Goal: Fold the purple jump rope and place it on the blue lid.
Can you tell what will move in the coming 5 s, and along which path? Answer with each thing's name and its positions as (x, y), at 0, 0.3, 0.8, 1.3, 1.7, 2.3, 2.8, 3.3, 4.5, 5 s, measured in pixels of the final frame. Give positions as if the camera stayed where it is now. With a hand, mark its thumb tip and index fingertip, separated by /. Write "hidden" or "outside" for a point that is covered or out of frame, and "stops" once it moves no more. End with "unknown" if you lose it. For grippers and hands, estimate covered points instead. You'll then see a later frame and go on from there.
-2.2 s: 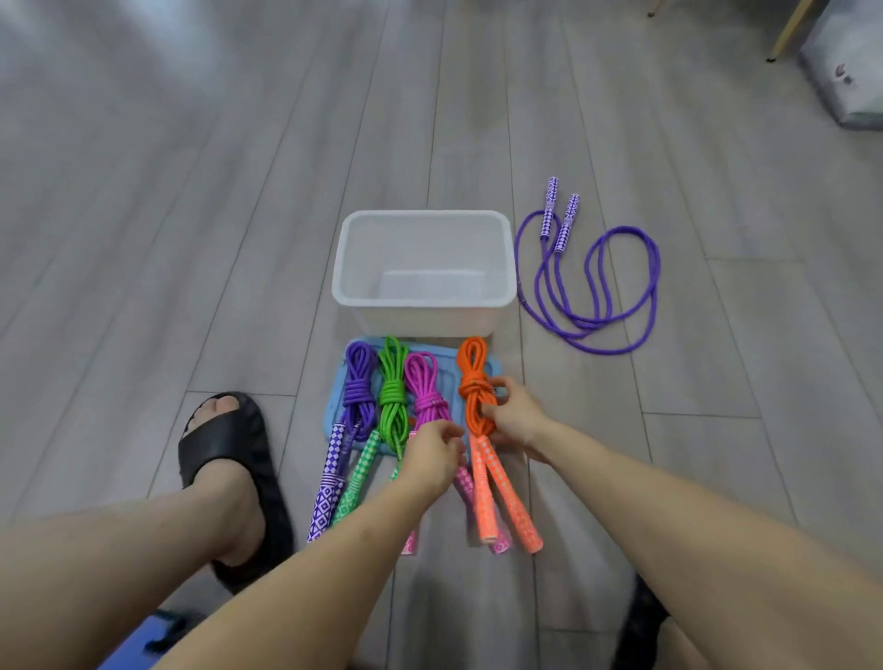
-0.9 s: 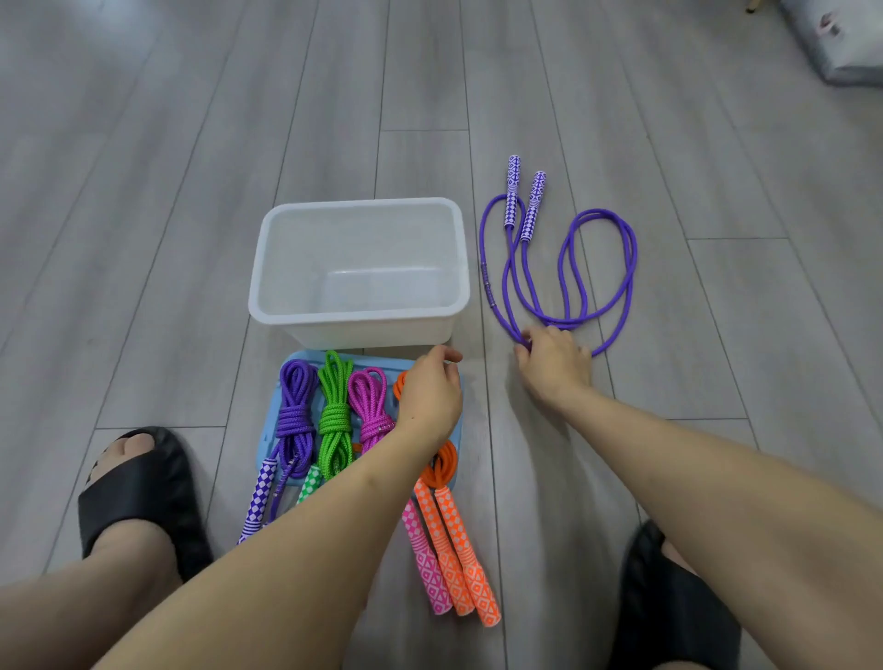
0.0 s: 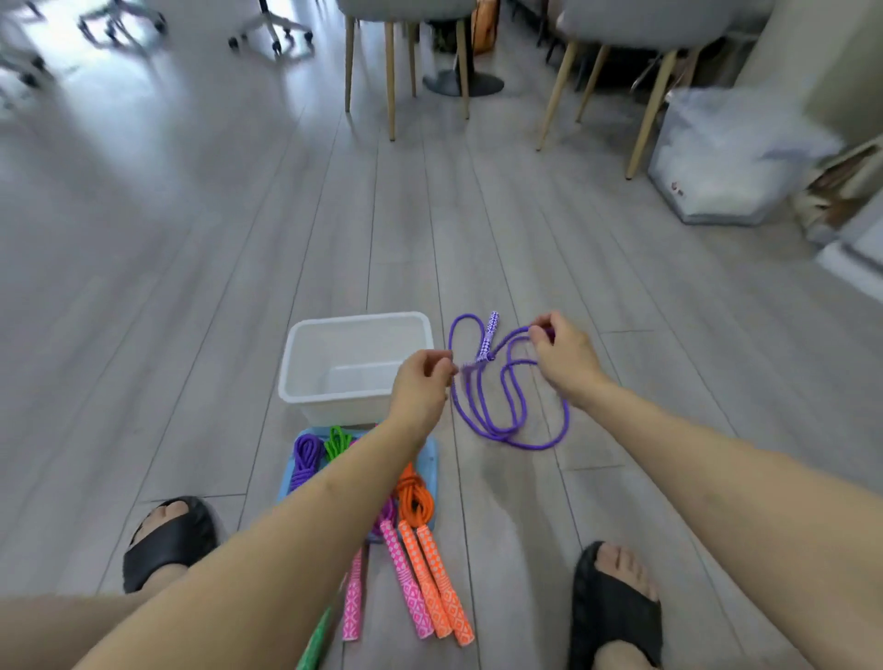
purple jump rope with patterned handles: (508, 383) (556, 407) (538, 349) (422, 269) (424, 282) (425, 287) (422, 288) (360, 263) (402, 278) (402, 283)
left hand: (444, 368)/(455, 363) (516, 304)/(515, 298) (392, 147)/(440, 167) (303, 96)/(347, 102) (330, 134)/(362, 137) (368, 161)/(404, 168) (361, 149)/(395, 159) (231, 78)/(263, 89) (365, 181)/(396, 213) (393, 219)/(415, 260)
right hand: (536, 331)/(533, 332) (573, 210)/(570, 226) (618, 18)/(593, 55) (424, 70)/(393, 38) (425, 148)/(401, 109) (420, 159)/(416, 130) (379, 177)/(390, 180) (379, 263)/(349, 265) (412, 199)/(427, 189) (404, 210)/(449, 205)

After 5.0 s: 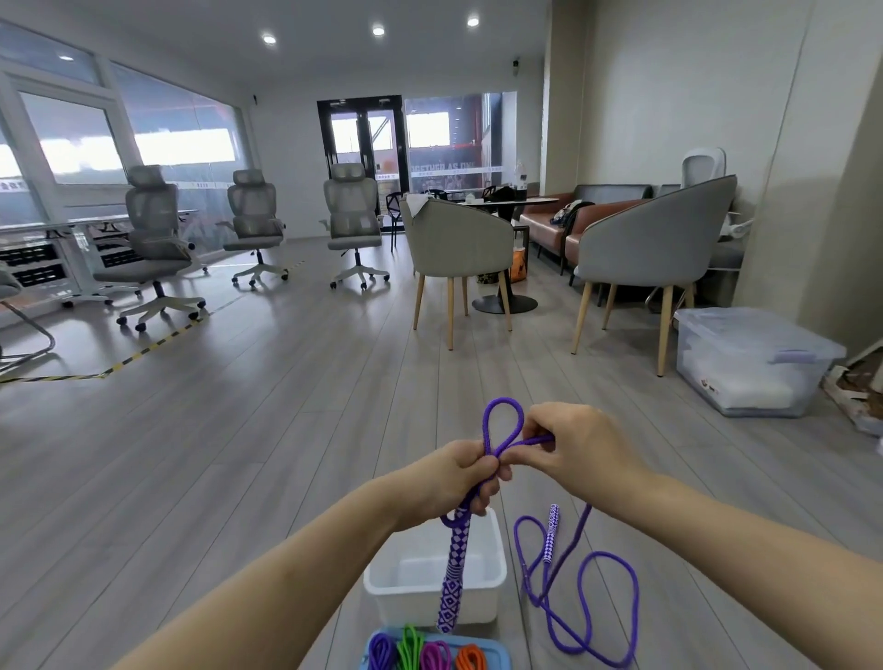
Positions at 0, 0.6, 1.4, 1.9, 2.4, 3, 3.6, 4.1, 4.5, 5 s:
purple jump rope with patterned handles: (504, 495) (508, 477) (506, 470) (504, 465) (458, 460) (459, 467) (478, 476) (477, 470) (481, 462) (494, 461)
left hand: (494, 454)/(508, 479) (477, 413)/(500, 415) (496, 423)/(516, 433) (492, 420)/(510, 430) (427, 382)/(450, 387) (438, 379)/(453, 403) (487, 423)/(506, 448) (490, 439)/(480, 456) (476, 417)/(482, 429) (495, 417)/(511, 421)
right hand: (501, 449)/(526, 445) (535, 407)/(521, 393) (503, 408)/(506, 420) (505, 426)/(500, 420) (471, 471)/(450, 466) (510, 446)/(498, 446) (488, 441)/(497, 432) (526, 410)/(552, 425) (528, 409)/(521, 396) (497, 420)/(487, 402)

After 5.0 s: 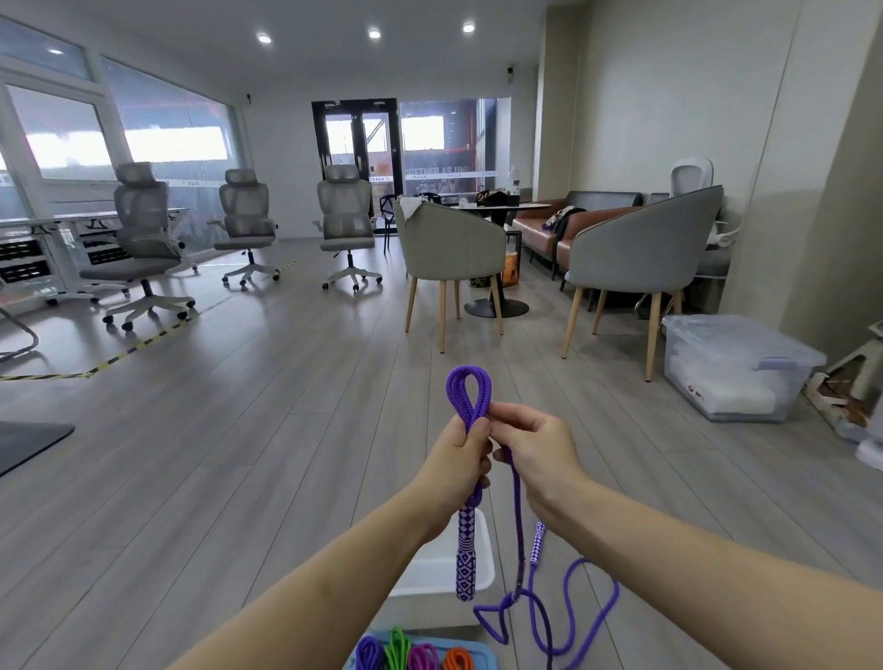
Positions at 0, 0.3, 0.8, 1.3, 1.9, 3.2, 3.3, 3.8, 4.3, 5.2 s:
purple jump rope with patterned handles: (483, 463) (484, 465) (420, 440) (446, 458) (452, 472) (470, 443) (470, 444) (463, 446) (442, 415) (463, 429)
left hand: (484, 420)/(500, 424) (478, 411)/(492, 421) (382, 350)/(398, 364) (456, 405)/(466, 424) (476, 449)/(478, 469) (478, 393)/(491, 403) (479, 396)/(493, 404) (475, 404)/(484, 416) (426, 368)/(444, 382) (469, 384)/(485, 406)
right hand: (486, 422)/(477, 405) (480, 414)/(494, 427) (476, 476)/(475, 503) (481, 437)/(478, 442) (489, 442)/(515, 440) (494, 417)/(486, 406) (488, 414)/(475, 405) (486, 432)/(470, 417) (512, 454)/(525, 427) (470, 445)/(467, 439)

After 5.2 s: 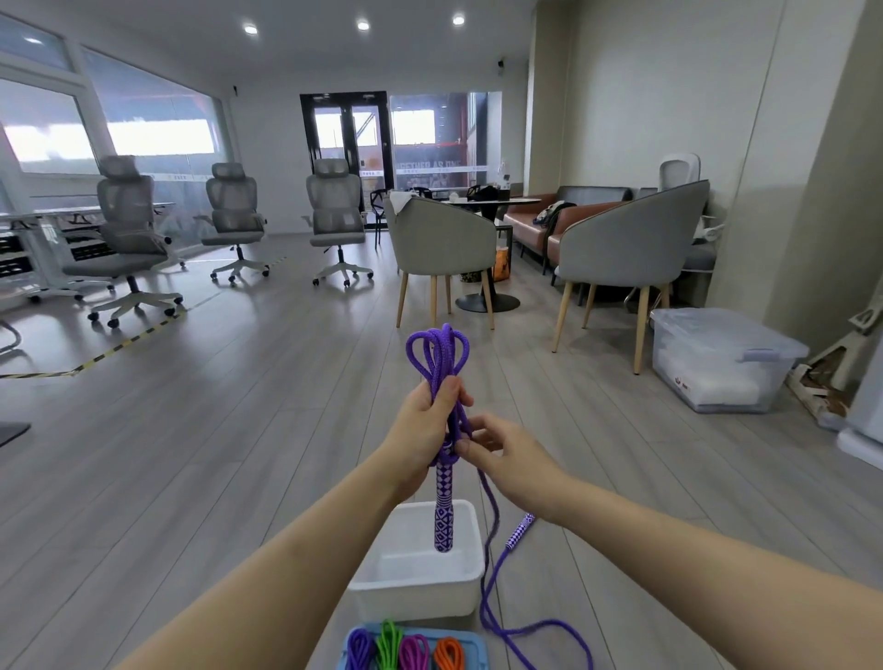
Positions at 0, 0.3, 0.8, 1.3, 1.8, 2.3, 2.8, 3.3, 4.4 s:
purple jump rope with patterned handles: (448, 421) (441, 417) (398, 414) (430, 444) (440, 444) (416, 423) (451, 429) (441, 427) (426, 436)
left hand: (455, 377)/(470, 399) (436, 376)/(454, 390) (389, 346)/(406, 364) (446, 403)/(456, 425) (461, 411)/(474, 422) (443, 404)/(437, 416) (465, 402)/(477, 402) (442, 394)/(455, 404) (445, 404)/(453, 403)
right hand: (456, 438)/(453, 431) (472, 426)/(472, 433) (486, 463)/(496, 493) (474, 424)/(472, 440) (477, 409)/(477, 421) (531, 382)/(538, 403) (486, 393)/(488, 390) (458, 414)/(461, 420) (468, 438)/(471, 447)

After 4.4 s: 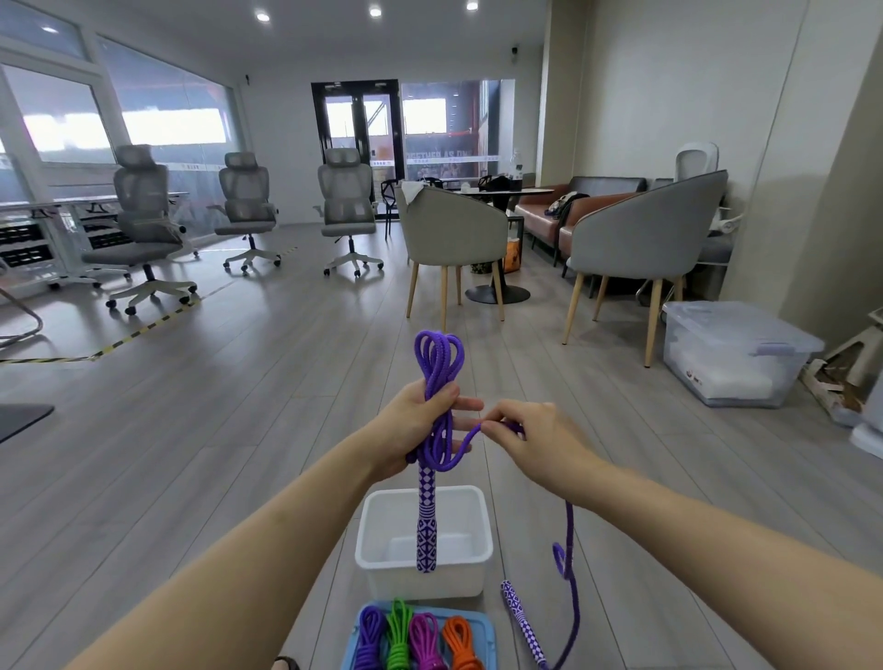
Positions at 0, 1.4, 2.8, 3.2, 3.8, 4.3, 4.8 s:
purple jump rope with patterned handles: (440, 419) (499, 475) (523, 538) (475, 459) (504, 425) (518, 492) (485, 419)
left hand: (459, 388)/(466, 388) (513, 520)/(513, 475) (537, 556)/(534, 513) (499, 463)/(471, 439) (524, 435)/(524, 404) (523, 507)/(511, 481) (494, 415)/(477, 414)
right hand: (482, 421)/(484, 430) (518, 458)/(518, 470) (517, 484)/(538, 493) (501, 446)/(501, 466) (520, 441)/(530, 459) (513, 453)/(523, 458) (506, 414)/(499, 409)

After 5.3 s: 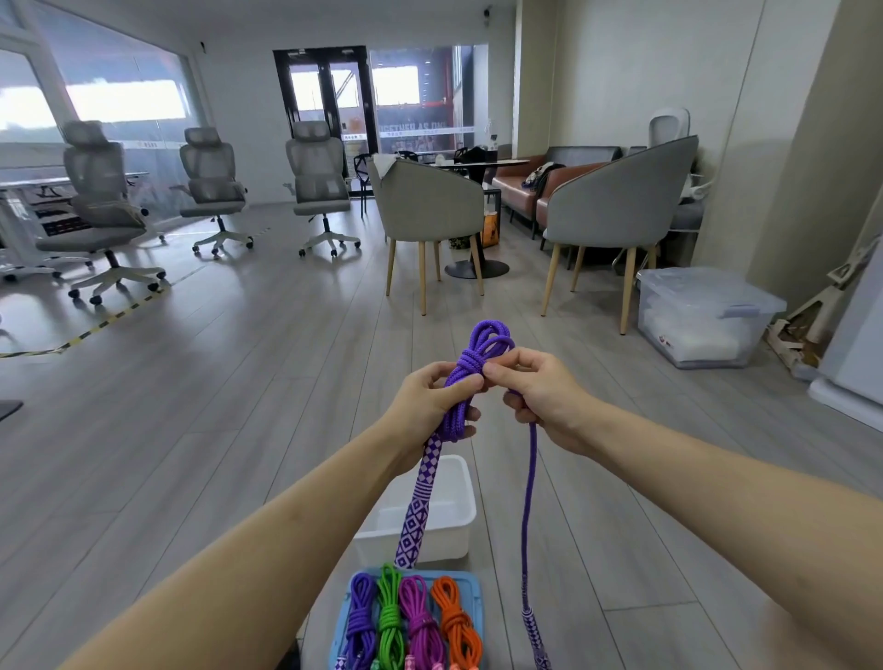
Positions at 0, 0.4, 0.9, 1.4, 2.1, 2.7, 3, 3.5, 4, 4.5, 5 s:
purple jump rope with patterned handles: (466, 378) (459, 368) (484, 430) (470, 446) (473, 378) (464, 419) (465, 374) (478, 362) stops
left hand: (482, 379)/(477, 372) (457, 372)/(461, 360) (465, 416)/(478, 427) (464, 447)/(457, 446) (460, 363)/(469, 376) (457, 413)/(448, 421) (451, 367)/(461, 378) (462, 367)/(480, 380) (478, 380)/(481, 382) (474, 376)/(484, 376) (485, 399)/(488, 379)
right hand: (486, 367)/(486, 373) (487, 360)/(477, 361) (514, 438)/(514, 445) (464, 423)/(470, 438) (488, 397)/(508, 413) (472, 400)/(483, 418) (480, 374)/(475, 395) (496, 355)/(485, 375) (500, 354)/(490, 374) (497, 356)/(488, 372) (492, 363)/(481, 368)

